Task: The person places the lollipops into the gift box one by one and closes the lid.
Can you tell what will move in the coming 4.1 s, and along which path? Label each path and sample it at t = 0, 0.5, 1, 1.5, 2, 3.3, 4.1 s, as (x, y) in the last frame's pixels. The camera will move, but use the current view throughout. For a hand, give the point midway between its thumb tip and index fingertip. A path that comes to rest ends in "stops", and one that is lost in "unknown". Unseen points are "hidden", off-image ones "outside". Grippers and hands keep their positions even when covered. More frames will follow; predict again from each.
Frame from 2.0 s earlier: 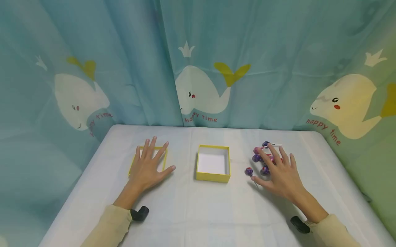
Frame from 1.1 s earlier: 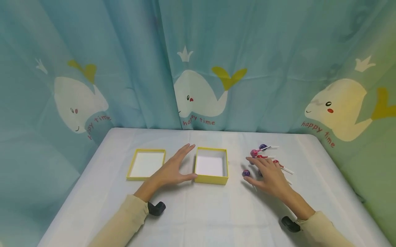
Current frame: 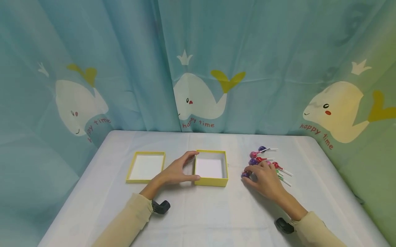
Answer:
purple lollipop: (245, 175) (245, 173) (241, 164) (229, 159) (215, 160) (201, 173) (200, 174)
right hand: (244, 178) (243, 175) (240, 167) (229, 162) (214, 162) (200, 175) (200, 177)

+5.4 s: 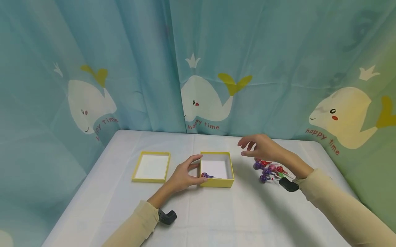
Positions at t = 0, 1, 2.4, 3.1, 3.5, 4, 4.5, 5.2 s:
pink lollipop: (257, 159) (257, 159) (259, 155) (253, 148) (245, 147) (230, 150) (214, 159) (210, 167)
right hand: (240, 151) (255, 155) (257, 157) (251, 150) (243, 150) (228, 153) (212, 161) (207, 170)

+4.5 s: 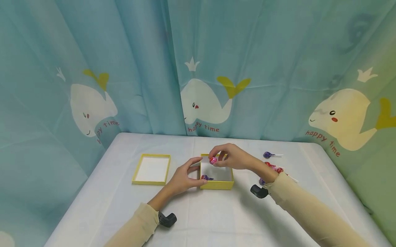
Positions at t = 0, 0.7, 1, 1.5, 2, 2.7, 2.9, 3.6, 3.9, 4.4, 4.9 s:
pink lollipop: (213, 161) (209, 168) (208, 171) (206, 172) stops
right hand: (211, 163) (207, 172) (206, 173) (204, 175) (205, 175) (206, 173) (208, 172) (230, 159) (242, 154) (253, 153) (261, 152)

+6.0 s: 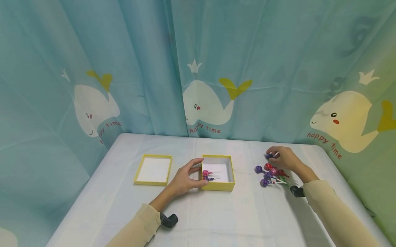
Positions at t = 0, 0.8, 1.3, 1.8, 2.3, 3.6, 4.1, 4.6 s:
dark purple lollipop: (268, 156) (268, 157) (264, 152) (251, 147) (235, 145) (209, 167) stops
right hand: (268, 158) (268, 159) (264, 155) (251, 150) (235, 148) (208, 169) stops

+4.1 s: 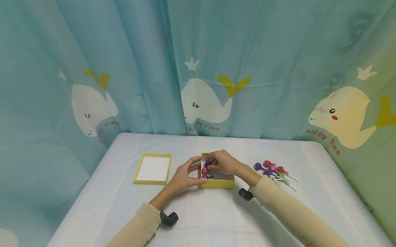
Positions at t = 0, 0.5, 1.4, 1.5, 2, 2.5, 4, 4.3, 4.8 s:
right hand: (206, 166) (206, 167) (205, 167) (205, 168) (210, 165) (224, 160) (265, 162) stops

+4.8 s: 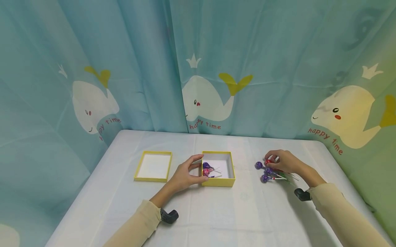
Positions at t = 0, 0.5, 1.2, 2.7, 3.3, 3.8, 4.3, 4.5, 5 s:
red lollipop: (268, 162) (268, 162) (267, 157) (233, 149) (217, 156) (210, 165) (207, 169) stops
right hand: (266, 164) (266, 164) (266, 159) (231, 152) (216, 159) (210, 168) (206, 174) stops

